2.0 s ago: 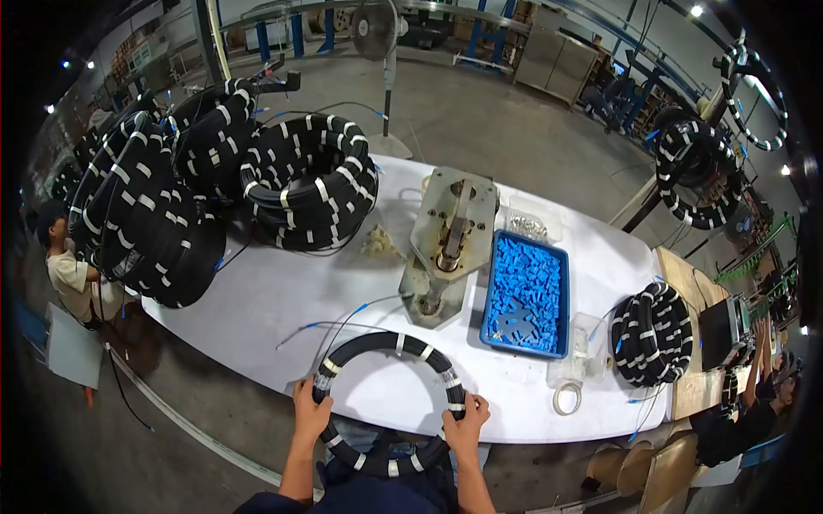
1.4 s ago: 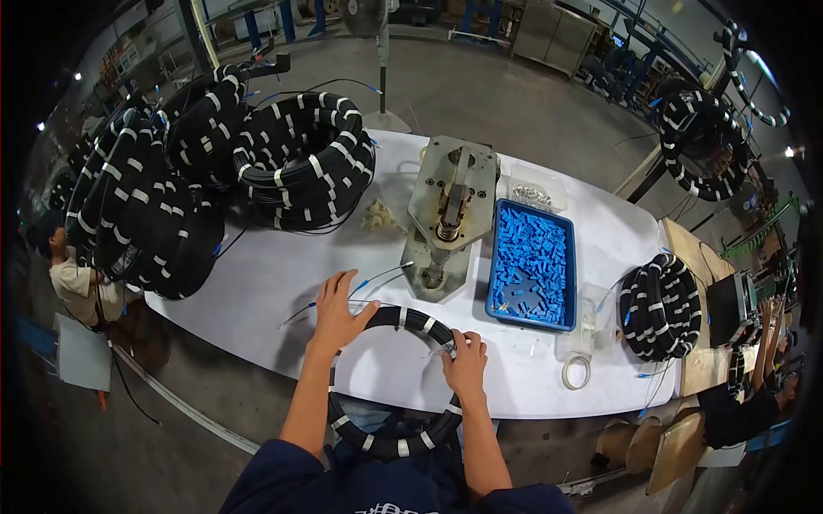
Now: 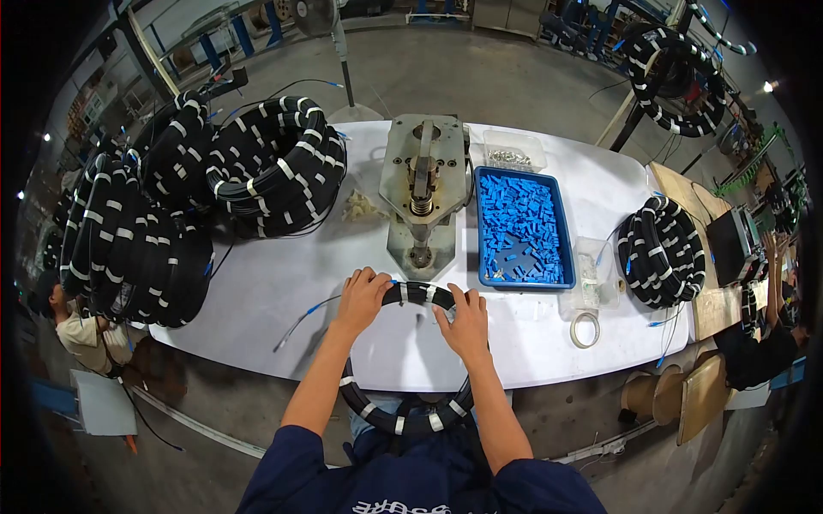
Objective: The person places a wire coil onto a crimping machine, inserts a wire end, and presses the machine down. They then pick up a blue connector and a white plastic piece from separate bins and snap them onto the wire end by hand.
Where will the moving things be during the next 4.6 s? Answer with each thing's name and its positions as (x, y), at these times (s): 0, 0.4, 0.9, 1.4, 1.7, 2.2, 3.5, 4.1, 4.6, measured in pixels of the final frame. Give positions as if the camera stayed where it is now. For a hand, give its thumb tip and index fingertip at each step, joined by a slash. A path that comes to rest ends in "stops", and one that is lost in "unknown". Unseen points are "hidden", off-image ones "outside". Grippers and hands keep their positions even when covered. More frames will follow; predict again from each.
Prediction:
left hand: (387, 284)/(386, 280) (393, 269)/(388, 266) (402, 252)/(397, 260) (408, 249)/(395, 266) (409, 249)/(396, 265) stops
right hand: (438, 307)/(451, 284) (429, 274)/(433, 270) (431, 257)/(429, 273) stops

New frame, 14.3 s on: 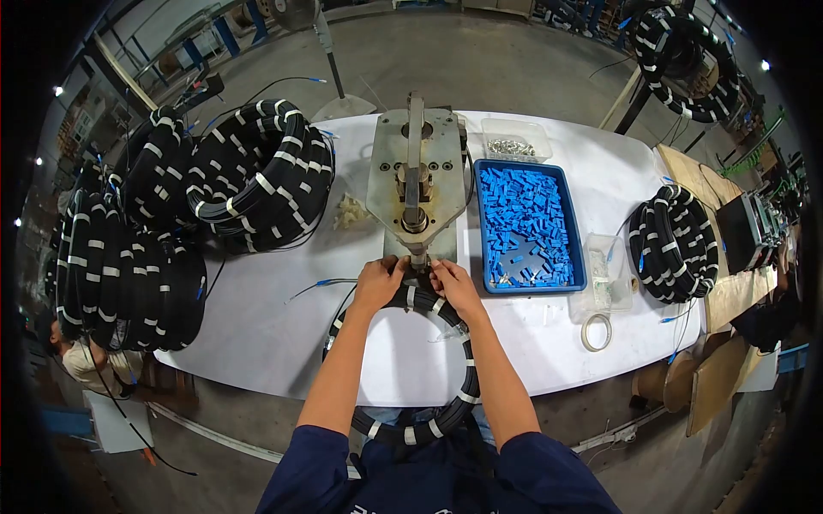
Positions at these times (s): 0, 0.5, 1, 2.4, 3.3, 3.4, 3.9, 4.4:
right hand: (433, 261)/(430, 275) (433, 260)/(431, 276) (434, 257)/(430, 272) (433, 257)/(429, 273) (432, 264)/(431, 256) stops

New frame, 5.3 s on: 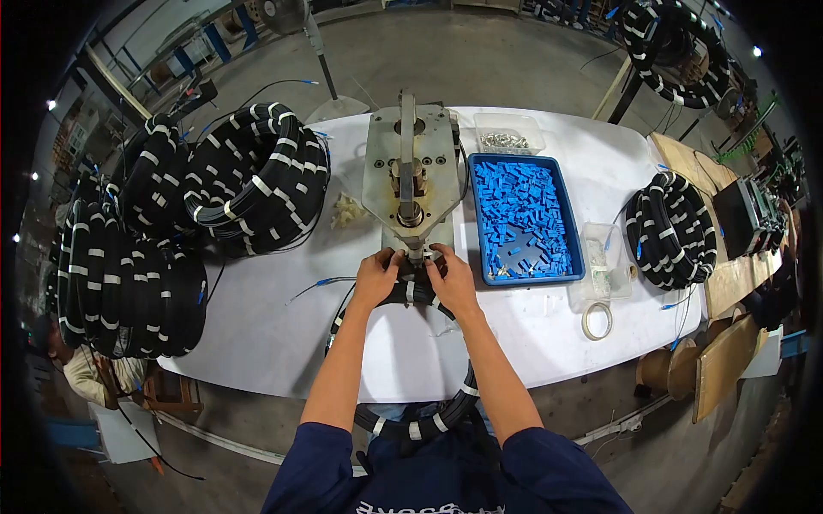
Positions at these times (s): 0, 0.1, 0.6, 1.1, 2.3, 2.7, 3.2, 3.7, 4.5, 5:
black wire coil with white tape bands: (404, 360) (404, 361) (405, 361) (408, 361) (474, 379) (491, 361) (495, 354) (498, 336) (497, 341) (507, 351)
small blue connector: hidden hidden hidden hidden hidden hidden hidden (530, 263) (524, 262) (517, 291)
left hand: (398, 254)/(393, 262) (399, 252)/(395, 260) (402, 253)/(393, 262) (404, 259)/(396, 265) (498, 288)/(483, 295) (496, 281)/(485, 289) (509, 280)/(500, 283) (502, 271)/(499, 269) (497, 270)/(498, 267) (498, 286)/(503, 282)
right hand: (430, 262)/(433, 247) (430, 261)/(433, 247) (430, 258)/(428, 250) (434, 263)/(434, 255) (525, 302)/(524, 293) (527, 280)/(515, 276) (544, 278)/(529, 284) (529, 269)/(532, 260) (520, 268)/(527, 252) (511, 294)/(519, 285)

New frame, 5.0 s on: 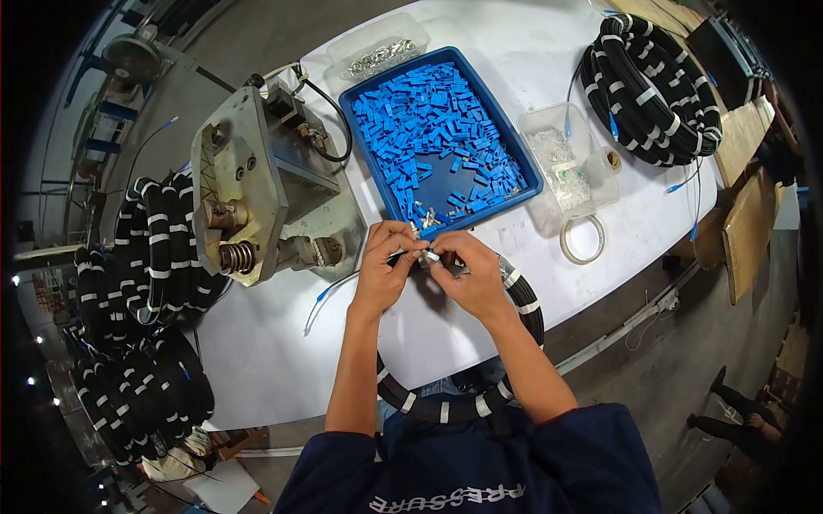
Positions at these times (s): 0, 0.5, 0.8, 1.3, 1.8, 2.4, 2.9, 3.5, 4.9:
small blue connector: (441, 256) (435, 262) (433, 263) (431, 265) (434, 255) (427, 259) (424, 261) (425, 261) (435, 249)
right hand: (436, 261)/(439, 248) (430, 263)/(434, 251) (430, 267)/(433, 254) (427, 267)/(426, 253) (426, 259)/(433, 247) (422, 264)/(426, 250) (422, 268)/(424, 253) (421, 263)/(424, 252) (425, 255)/(435, 244)

